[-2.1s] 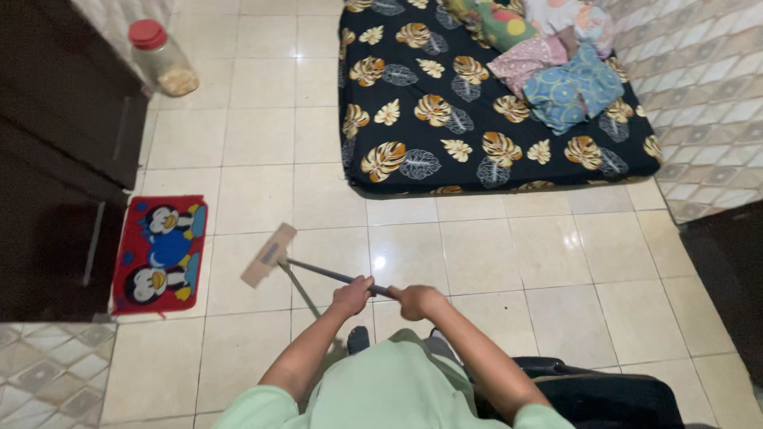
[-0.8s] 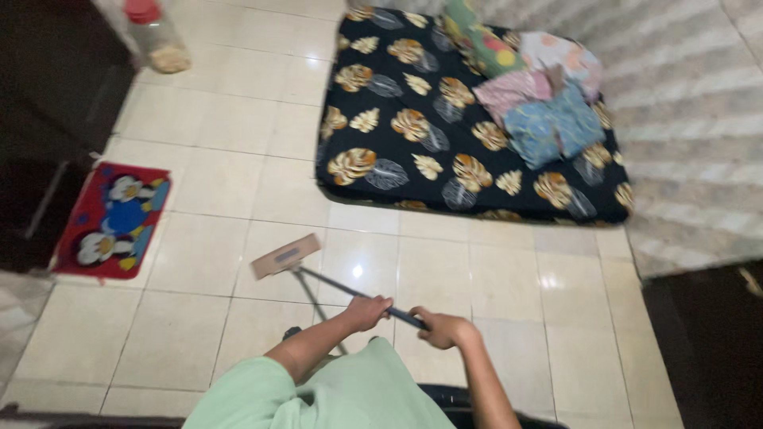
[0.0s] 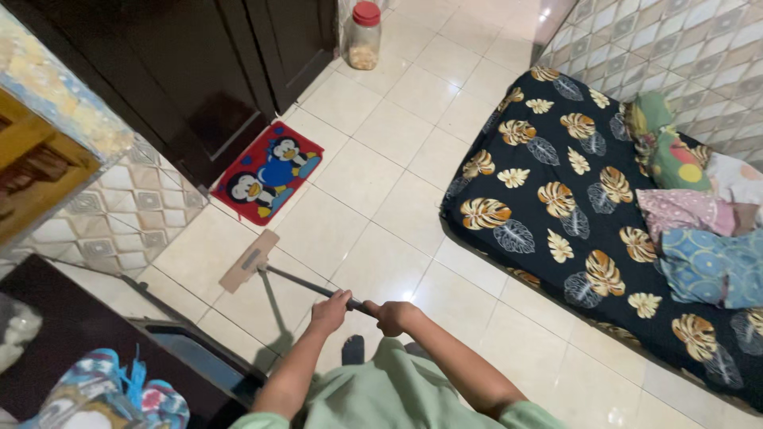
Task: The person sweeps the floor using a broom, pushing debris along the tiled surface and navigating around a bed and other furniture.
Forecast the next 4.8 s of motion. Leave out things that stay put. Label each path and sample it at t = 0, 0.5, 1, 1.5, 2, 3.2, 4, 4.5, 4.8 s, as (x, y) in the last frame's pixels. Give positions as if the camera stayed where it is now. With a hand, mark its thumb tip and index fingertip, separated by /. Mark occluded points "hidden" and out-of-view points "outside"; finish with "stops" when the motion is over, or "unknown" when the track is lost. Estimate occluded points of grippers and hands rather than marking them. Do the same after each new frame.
broom with tan head and dark handle: (298, 281) (351, 224) (373, 159) (364, 128) (386, 124) (349, 190) (330, 219) (350, 180) (361, 138)
left hand: (344, 307)/(349, 297) (385, 252)/(393, 247) (383, 196)/(392, 198) (380, 170)/(387, 171) (371, 166)/(379, 170) (312, 219)/(310, 227) (293, 240)/(292, 245) (311, 203)/(310, 209) (329, 167)/(330, 172)
right hand: (384, 329)/(371, 308) (414, 264)/(410, 250) (390, 222)/(396, 203) (390, 177)/(396, 169) (355, 175)/(374, 170) (269, 216)/(289, 224) (247, 224)/(264, 237) (268, 180)/(287, 193) (291, 152)/(313, 160)

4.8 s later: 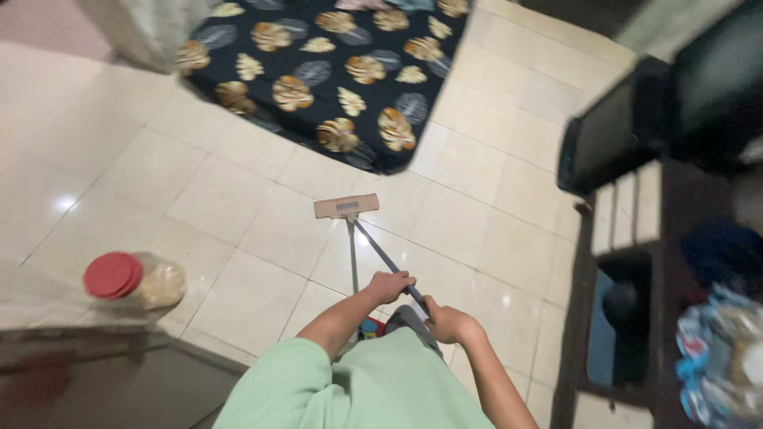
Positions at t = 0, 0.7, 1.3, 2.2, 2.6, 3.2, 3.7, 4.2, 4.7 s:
broom with tan head and dark handle: (378, 249) (244, 223) (214, 174) (172, 126) (122, 112) outside outside (17, 66) outside
left hand: (398, 289)/(406, 288) (291, 246)/(296, 244) (268, 199)/(270, 189) (223, 143)/(223, 132) (175, 115)/(176, 113) (33, 89)/(35, 91) outside (72, 105)/(84, 102) (18, 115)/(34, 115)
right hand: (428, 324)/(425, 300) (319, 259)/(304, 240) (287, 186)/(267, 183) (243, 113)/(217, 114) (187, 86)/(174, 92) (33, 66)/(8, 69) outside (37, 86)/(46, 87) (11, 105)/(14, 99)

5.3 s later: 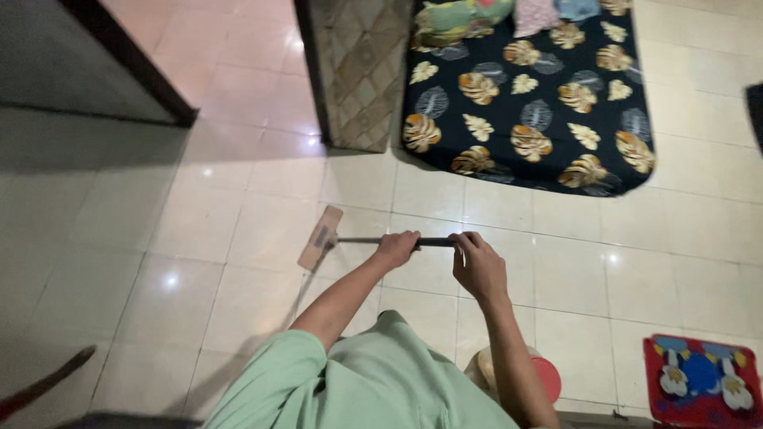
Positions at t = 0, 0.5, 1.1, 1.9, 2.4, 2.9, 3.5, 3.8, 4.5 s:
broom with tan head and dark handle: (365, 241) (395, 239) (339, 238) (350, 232) (331, 233) (262, 221) (185, 222) (184, 228) (258, 201)
left hand: (412, 247)/(414, 246) (442, 258)/(446, 252) (374, 251)/(381, 246) (391, 255)/(391, 249) (369, 260)/(370, 254) (305, 247)/(308, 248) (230, 239)/(237, 237) (244, 242)/(246, 239) (300, 227)/(310, 218)
right hand: (454, 250)/(450, 242) (485, 266)/(485, 258) (410, 266)/(398, 255) (413, 268)/(393, 252) (392, 274)/(381, 260) (322, 262)/(316, 254) (239, 240)/(232, 235) (250, 243)/(240, 234) (311, 240)/(309, 226)

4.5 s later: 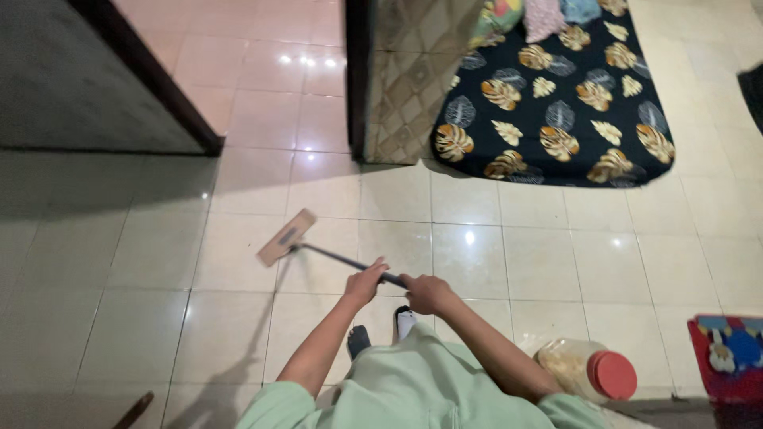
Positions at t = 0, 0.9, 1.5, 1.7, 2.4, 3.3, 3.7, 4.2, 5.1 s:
broom with tan head and dark handle: (335, 256) (361, 236) (339, 237) (328, 240) (390, 232) (371, 257) (356, 260) (358, 264) (376, 248)
left hand: (377, 278)/(385, 267) (397, 269)/(398, 262) (389, 269)/(385, 254) (380, 268)/(374, 255) (431, 250)/(431, 249) (414, 284)/(413, 272) (393, 275)/(394, 272) (408, 280)/(413, 274) (410, 267)/(413, 263)
right hand: (408, 297)/(399, 280) (417, 285)/(415, 275) (420, 279)/(400, 264) (413, 273)/(387, 258) (472, 270)/(452, 252) (448, 300)/(425, 279) (431, 285)/(402, 269) (455, 287)/(436, 269) (452, 273)/(427, 264)

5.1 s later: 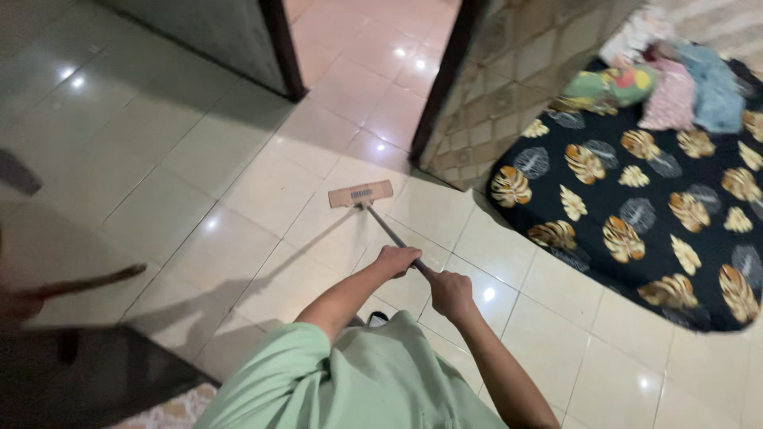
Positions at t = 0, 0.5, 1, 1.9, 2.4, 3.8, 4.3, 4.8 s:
broom with tan head and dark handle: (387, 230) (386, 222) (381, 236) (398, 232) (375, 237) (347, 245) (419, 235) (393, 234)
left hand: (407, 266)/(411, 263) (418, 245)/(421, 240) (429, 246)/(429, 251) (413, 280)/(418, 276) (394, 280)/(398, 278) (394, 267)/(398, 261) (437, 274)/(445, 271) (420, 271)/(423, 266)
right hand: (441, 289)/(424, 268) (456, 256)/(432, 243) (471, 266)/(446, 246) (441, 317)/(434, 287) (424, 321)/(413, 288) (443, 279)/(416, 262) (470, 303)/(464, 279) (460, 302)/(440, 273)

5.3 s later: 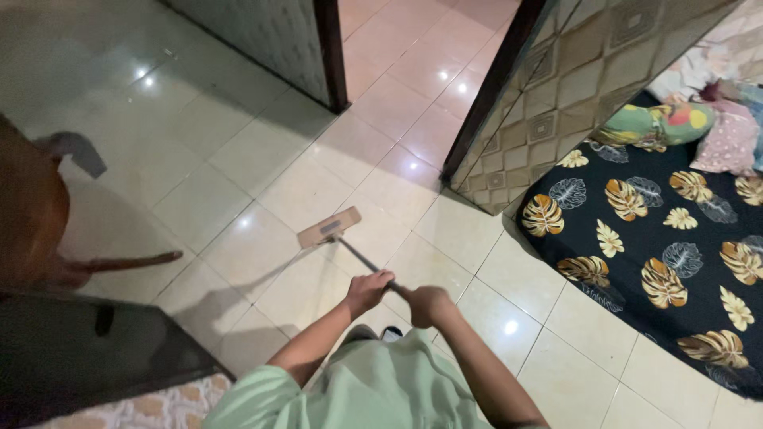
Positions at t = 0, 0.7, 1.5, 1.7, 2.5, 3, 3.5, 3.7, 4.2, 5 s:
broom with tan head and dark handle: (361, 257) (409, 257) (375, 238) (367, 256) (360, 264) (353, 245) (407, 275) (406, 273) (397, 264) (341, 218)
left hand: (389, 287)/(391, 280) (404, 294)/(413, 294) (392, 284)/(397, 277) (392, 292)/(402, 283) (391, 297)/(391, 290) (376, 293)/(379, 289) (385, 314)/(391, 316) (389, 314)/(394, 312) (387, 309)/(395, 305) (361, 260)/(366, 252)
right hand: (421, 314)/(397, 286) (409, 334)/(415, 306) (415, 323)/(408, 288) (429, 324)/(412, 291) (429, 325)/(402, 291) (393, 338)/(392, 306) (368, 351)/(392, 327) (376, 353)/(397, 330) (382, 354)/(396, 322) (375, 295)/(372, 264)

